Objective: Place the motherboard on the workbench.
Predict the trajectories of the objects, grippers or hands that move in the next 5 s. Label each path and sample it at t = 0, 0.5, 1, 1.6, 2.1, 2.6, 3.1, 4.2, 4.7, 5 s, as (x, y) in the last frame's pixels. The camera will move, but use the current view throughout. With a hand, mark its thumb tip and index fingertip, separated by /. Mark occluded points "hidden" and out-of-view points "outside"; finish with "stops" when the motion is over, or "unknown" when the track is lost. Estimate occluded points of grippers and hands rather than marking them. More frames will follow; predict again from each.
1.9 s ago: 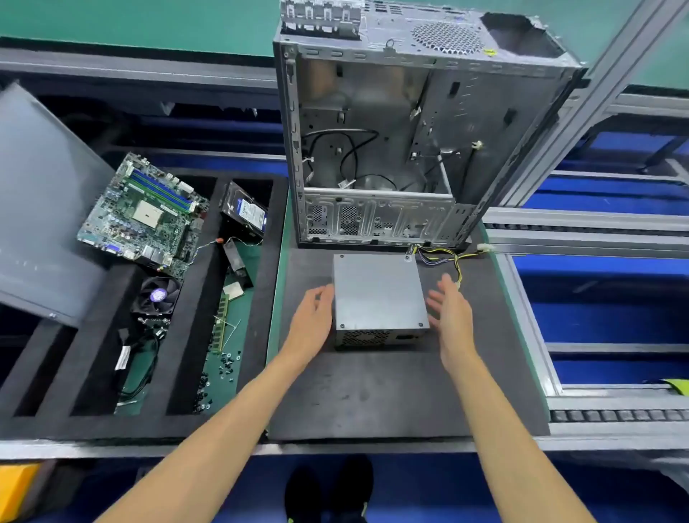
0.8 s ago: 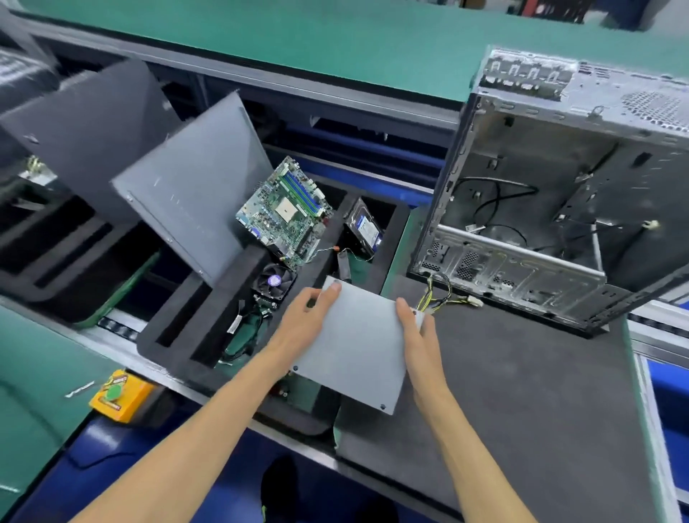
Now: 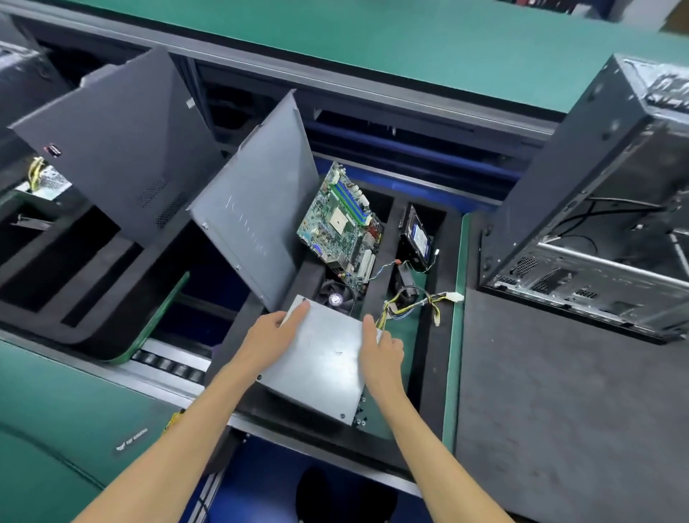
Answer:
green motherboard: (341, 226) (341, 226) (345, 218) (350, 223) (358, 220) (347, 179) (363, 209) (467, 332) (535, 393) (556, 401)
left hand: (308, 300)/(278, 330) (305, 297)/(293, 315) (330, 236)/(307, 215) (343, 213)/(331, 211) (348, 219)/(352, 200) (339, 181)/(340, 162) (346, 196)/(335, 175) (466, 329)/(448, 319) (540, 390)/(485, 357) (544, 389)/(504, 365)
right hand: (366, 318)/(367, 328) (359, 309)/(380, 338) (360, 241)/(357, 240) (373, 238)/(368, 235) (391, 232)/(381, 228) (394, 214)/(395, 211) (423, 206)/(432, 229) (569, 324)/(575, 325) (650, 393)/(655, 392) (665, 403)/(672, 406)

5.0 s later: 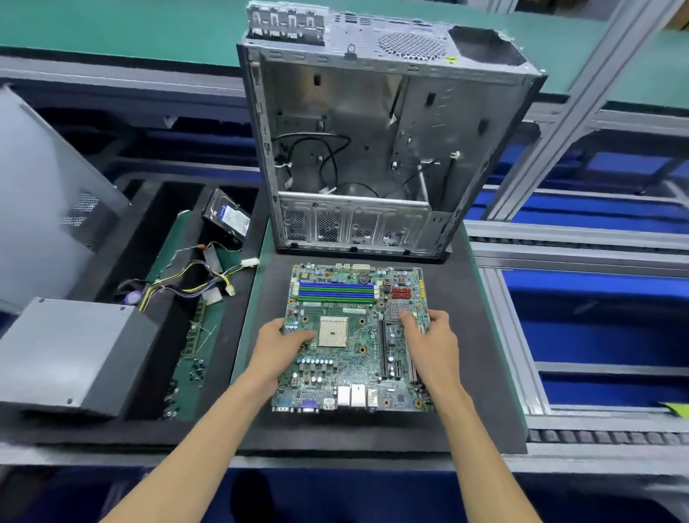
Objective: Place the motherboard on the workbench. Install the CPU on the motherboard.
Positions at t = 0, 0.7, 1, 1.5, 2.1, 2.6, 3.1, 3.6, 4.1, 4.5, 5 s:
green motherboard: (354, 338) (363, 337) (362, 337) (369, 336) stops
left hand: (316, 328)/(294, 317) (321, 333)/(299, 309) (316, 334)/(298, 308) (228, 307)/(225, 293) (206, 293)/(207, 266) (177, 251)/(178, 236) (171, 255)/(171, 243) (209, 283)/(211, 277) (220, 302)/(219, 290) (217, 300)/(214, 281) (216, 299)/(209, 285)
right hand: (407, 310)/(429, 312) (407, 316)/(431, 315) (407, 315)/(432, 309) (284, 273)/(279, 273) (221, 282)/(218, 283) (210, 263)/(201, 269) (209, 286)/(210, 287) (225, 265)/(216, 258) (225, 266)/(217, 268) (224, 269)/(214, 271) (229, 266)/(218, 267)

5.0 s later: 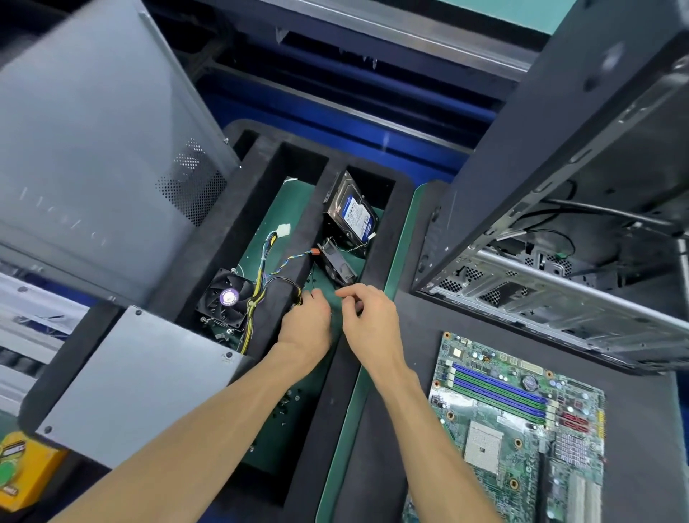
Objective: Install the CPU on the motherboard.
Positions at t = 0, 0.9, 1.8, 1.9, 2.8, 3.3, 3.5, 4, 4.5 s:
square CPU chip: hidden (406, 383) (399, 410) (401, 409) (402, 412) (402, 412) (402, 412) (402, 412) (425, 413)
left hand: (318, 319)/(312, 297) (398, 393)/(414, 365) (394, 388)/(401, 395) (397, 390)/(400, 392) (487, 474)/(491, 430) (483, 467)/(493, 427) (484, 468)/(492, 427) (483, 468)/(491, 427) (440, 436)/(456, 408)
right hand: (352, 298)/(337, 294) (455, 351)/(439, 340) (474, 400)/(459, 388) (479, 401)/(463, 390) (490, 477)/(500, 457) (497, 476)/(503, 457) (527, 439)/(517, 432) (517, 437)/(508, 429) (495, 406)/(489, 404)

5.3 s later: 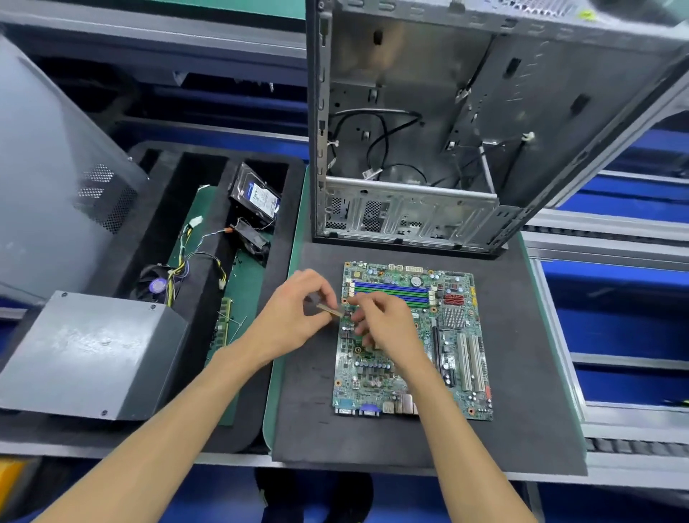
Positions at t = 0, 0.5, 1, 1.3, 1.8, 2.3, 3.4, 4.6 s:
square CPU chip: (329, 310) (388, 312) (397, 324) (385, 331) (388, 335) stops
left hand: (331, 316)/(332, 308) (370, 323)/(392, 292) (402, 337)/(399, 311) (390, 342)/(387, 319) (390, 347)/(388, 322) (394, 347)/(392, 319) (388, 345)/(390, 320) (390, 341)/(390, 322)
right hand: (358, 298)/(348, 304) (390, 315)/(381, 313) (423, 326)/(408, 329) (419, 347)/(410, 328) (406, 320)/(406, 315) stops

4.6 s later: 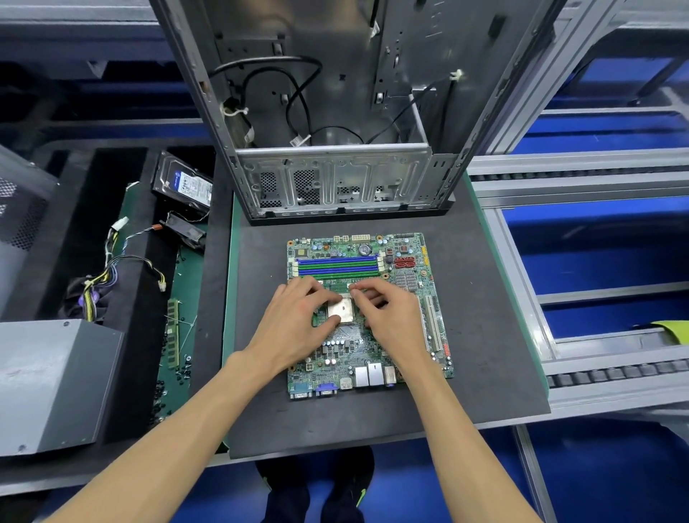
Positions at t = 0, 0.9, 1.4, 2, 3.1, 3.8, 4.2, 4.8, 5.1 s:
left hand: (340, 316)/(339, 296) (345, 329)/(351, 318) (338, 333)/(345, 322) (342, 332)/(350, 322) (338, 328)/(348, 316) (338, 331)/(349, 317) (339, 326)/(342, 296) (341, 320)/(341, 294) (315, 302)/(316, 271)
right hand: (354, 292)/(351, 287) (353, 291)/(351, 289) (353, 295)/(350, 291) (357, 291)/(351, 300) (356, 321)/(360, 326) (355, 327)/(349, 341) (355, 301)/(354, 323) (356, 290)/(350, 307) (318, 278)/(314, 294)

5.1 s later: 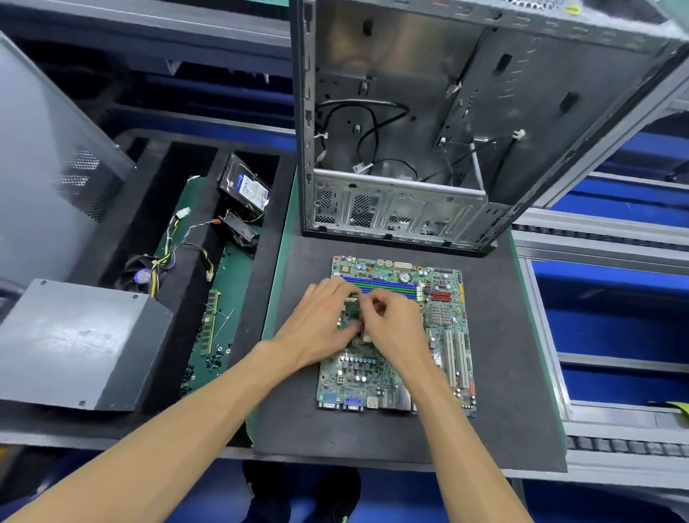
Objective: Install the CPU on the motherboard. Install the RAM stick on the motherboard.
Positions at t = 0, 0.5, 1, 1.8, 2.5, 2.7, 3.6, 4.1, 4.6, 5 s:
green RAM stick: (209, 322) (208, 315) (208, 308) (236, 278) (265, 245) (311, 258) (372, 279) (367, 272) stops
left hand: (356, 319)/(361, 289) (229, 314)/(224, 295) (223, 341)/(212, 315) (221, 327)/(220, 319) (258, 269)/(261, 262) (298, 272)/(303, 265) (334, 261)/(340, 262) (332, 270)/(336, 274) stops
right hand: (363, 296)/(358, 311) (241, 289)/(233, 287) (211, 299)/(205, 302) (211, 286)/(202, 291) (296, 261)/(283, 260) (330, 267)/(317, 262) (402, 283)/(396, 280) (395, 270)/(389, 265) stops

